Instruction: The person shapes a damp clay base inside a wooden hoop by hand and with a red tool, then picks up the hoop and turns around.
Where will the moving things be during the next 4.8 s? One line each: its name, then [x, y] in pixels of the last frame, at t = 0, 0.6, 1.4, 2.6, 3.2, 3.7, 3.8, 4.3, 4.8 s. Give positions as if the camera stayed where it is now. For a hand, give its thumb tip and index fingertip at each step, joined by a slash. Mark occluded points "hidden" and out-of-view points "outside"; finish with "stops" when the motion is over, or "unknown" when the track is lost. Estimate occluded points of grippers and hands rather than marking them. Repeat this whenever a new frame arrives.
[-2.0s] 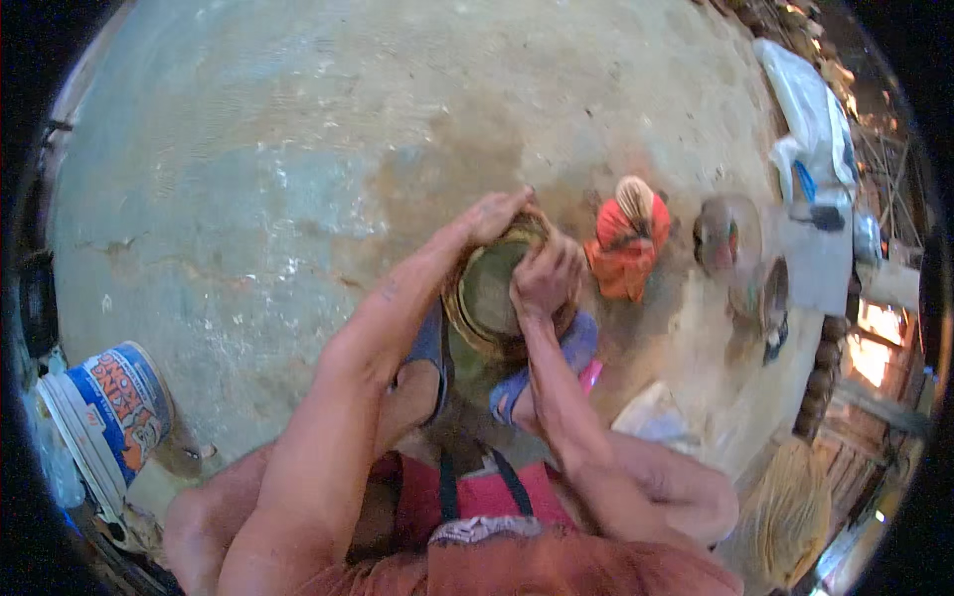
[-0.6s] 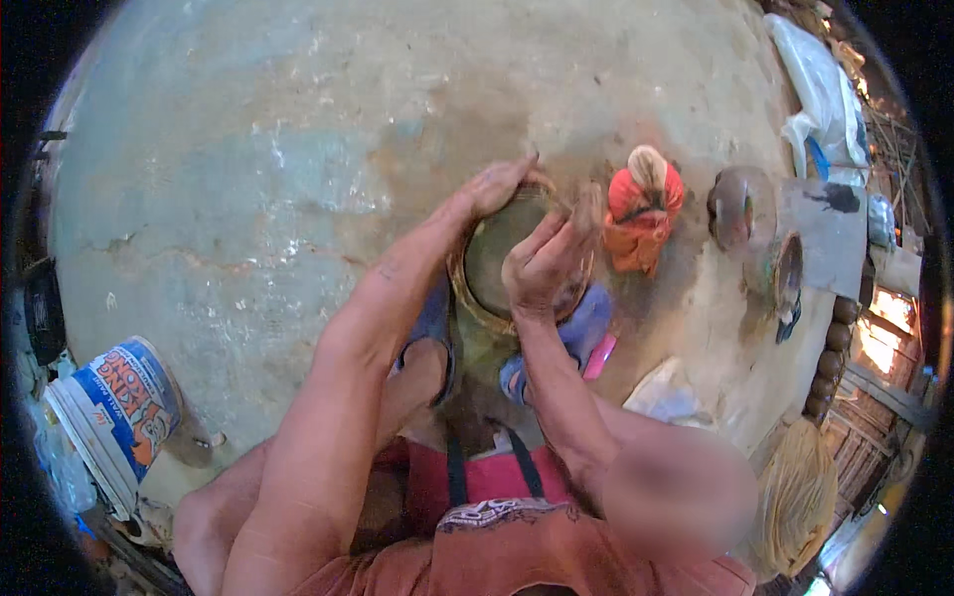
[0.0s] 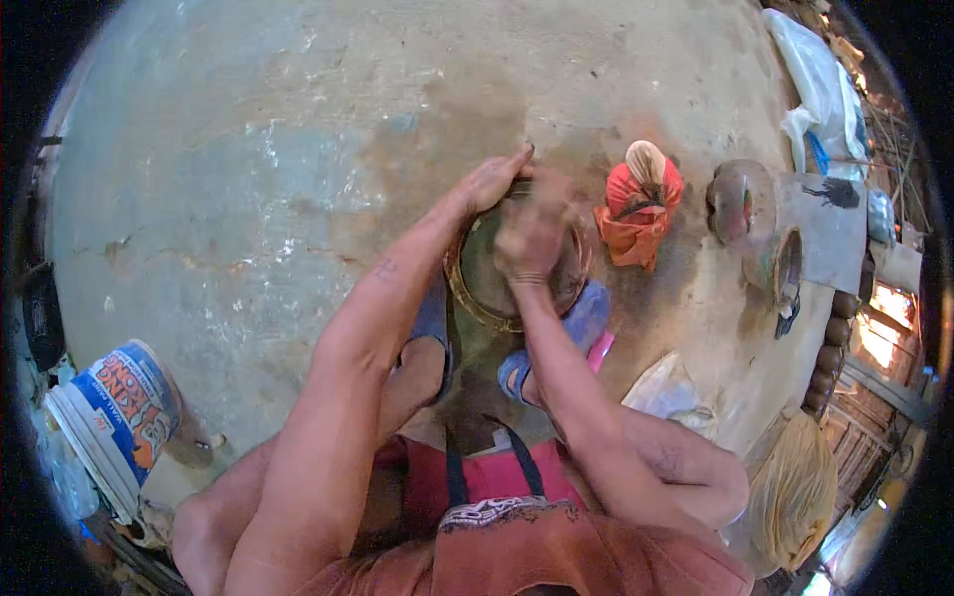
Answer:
left hand: [531, 148]/[543, 180] [517, 150]/[537, 184] [524, 141]/[547, 160] [538, 182]/[544, 167] [542, 199]/[543, 191] stops
right hand: [514, 200]/[551, 175] [522, 178]/[546, 154] [516, 186]/[557, 154] [519, 211]/[546, 182] [527, 234]/[565, 221] [538, 234]/[572, 241] [544, 231]/[581, 242] [547, 241]/[581, 252] [549, 252]/[582, 260]

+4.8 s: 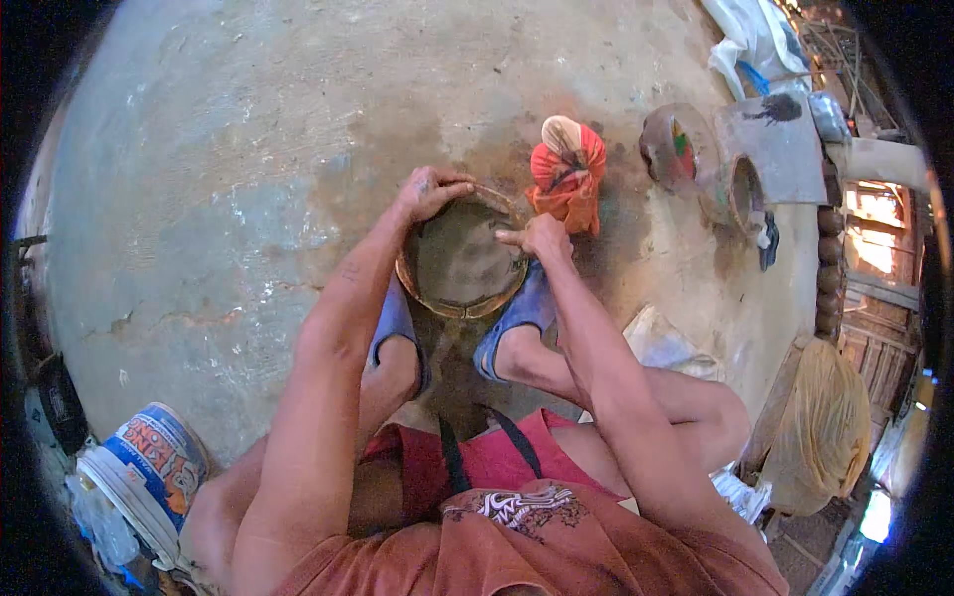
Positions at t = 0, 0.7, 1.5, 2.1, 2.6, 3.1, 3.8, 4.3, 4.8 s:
left hand: [470, 189]/[470, 181] [474, 186]/[474, 179] [473, 187]/[473, 179] [476, 185]/[474, 177] [472, 171]/[464, 180] [468, 160]/[474, 174] [332, 205]/[331, 195] [374, 237]/[366, 226] [397, 241]/[385, 224]
right hand: [497, 238]/[533, 239] [516, 233]/[527, 204] [487, 297]/[540, 221] [466, 295]/[536, 228] [450, 296]/[517, 229] [467, 253]/[508, 186] [400, 257]/[367, 249] [407, 242]/[394, 234] [411, 228]/[397, 222]

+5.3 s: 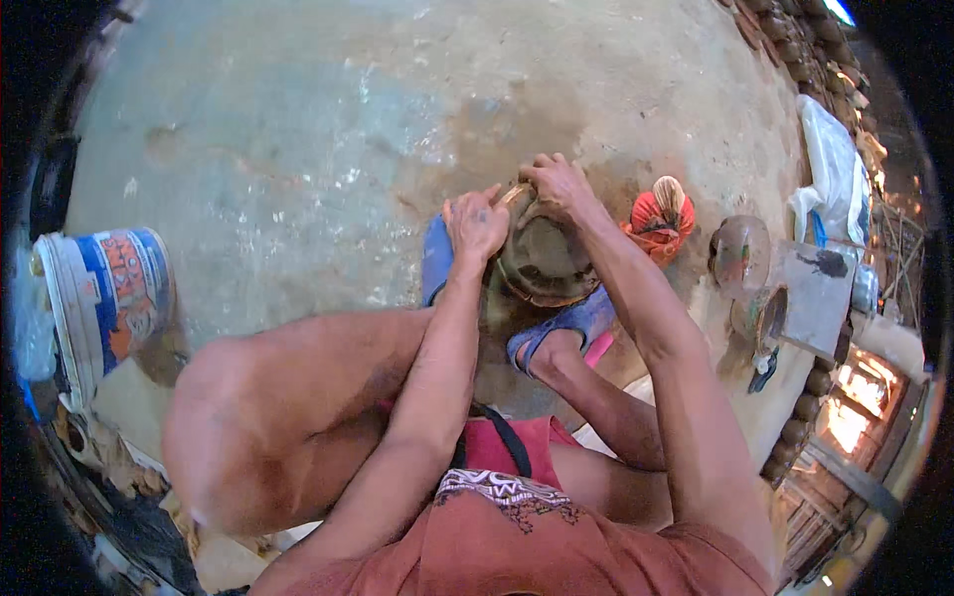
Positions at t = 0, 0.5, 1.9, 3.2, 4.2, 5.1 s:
left hand: [503, 203]/[495, 187] [507, 201]/[493, 189] [506, 214]/[501, 198] [527, 211]/[514, 168] stops
right hand: [530, 192]/[522, 177] [535, 200]/[540, 176] [570, 201]/[601, 205] [573, 232]/[605, 243] [576, 235]/[588, 253] [578, 228]/[603, 236]

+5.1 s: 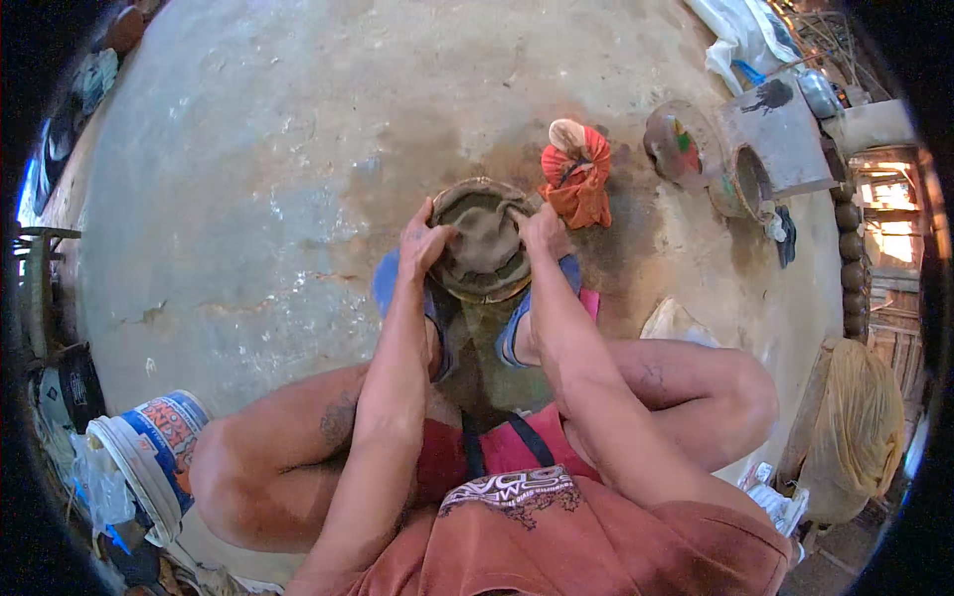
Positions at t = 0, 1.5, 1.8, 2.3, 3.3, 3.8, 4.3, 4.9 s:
left hand: [451, 230]/[427, 199] [462, 251]/[436, 197] [447, 240]/[429, 196] [457, 238]/[437, 201] [469, 274]/[449, 186] [448, 266]/[434, 177] [435, 248]/[448, 162] [437, 242]/[433, 162]
right hand: [511, 214]/[541, 208] [521, 272]/[524, 190] [510, 261]/[516, 183] [500, 277]/[525, 198] [516, 261]/[572, 217] [528, 240]/[579, 220] [532, 242]/[565, 232] [507, 271]/[529, 232]

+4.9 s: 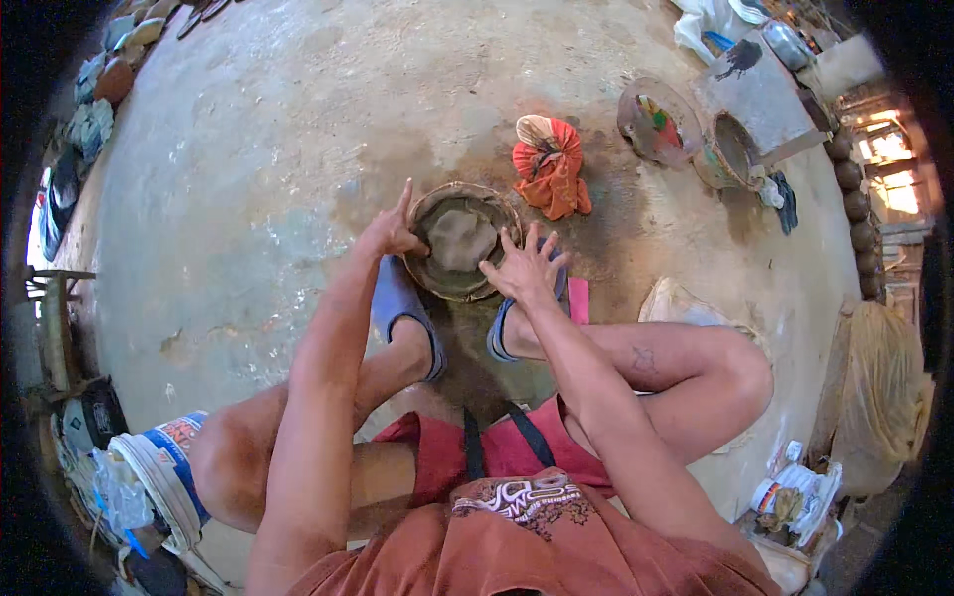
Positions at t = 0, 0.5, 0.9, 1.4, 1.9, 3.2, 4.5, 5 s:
left hand: [418, 251]/[405, 177] [441, 243]/[405, 194] [443, 240]/[413, 208] [451, 225]/[418, 205] [451, 207]/[423, 200] [435, 235]/[424, 207] [418, 233]/[421, 228] [440, 235]/[408, 203]
right hand: [487, 269]/[504, 230] [491, 246]/[519, 209] [483, 221]/[522, 210] [463, 223]/[505, 192] [460, 213]/[496, 188] [453, 217]/[478, 174] [444, 263]/[456, 188] [454, 231]/[502, 164]

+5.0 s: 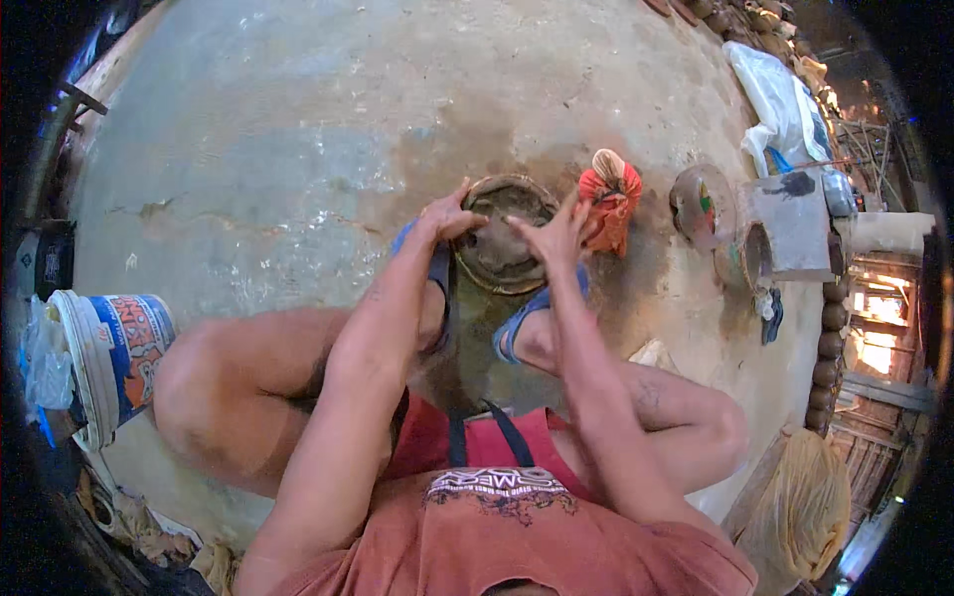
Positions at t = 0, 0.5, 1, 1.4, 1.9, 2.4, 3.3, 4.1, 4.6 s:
left hand: [490, 220]/[468, 176] [480, 219]/[463, 177] [477, 218]/[461, 180] [488, 220]/[469, 184] [482, 218]/[461, 187] [484, 219]/[464, 184] [492, 219]/[485, 181] [511, 183]/[499, 169] [510, 201]/[500, 183]
right hand: [510, 223]/[579, 184] [516, 257]/[568, 200] [507, 260]/[575, 209] [530, 253]/[578, 228] [536, 229]/[567, 234] [538, 214]/[576, 207] [531, 210]/[547, 191] [521, 183]/[529, 178] [516, 198]/[538, 198]

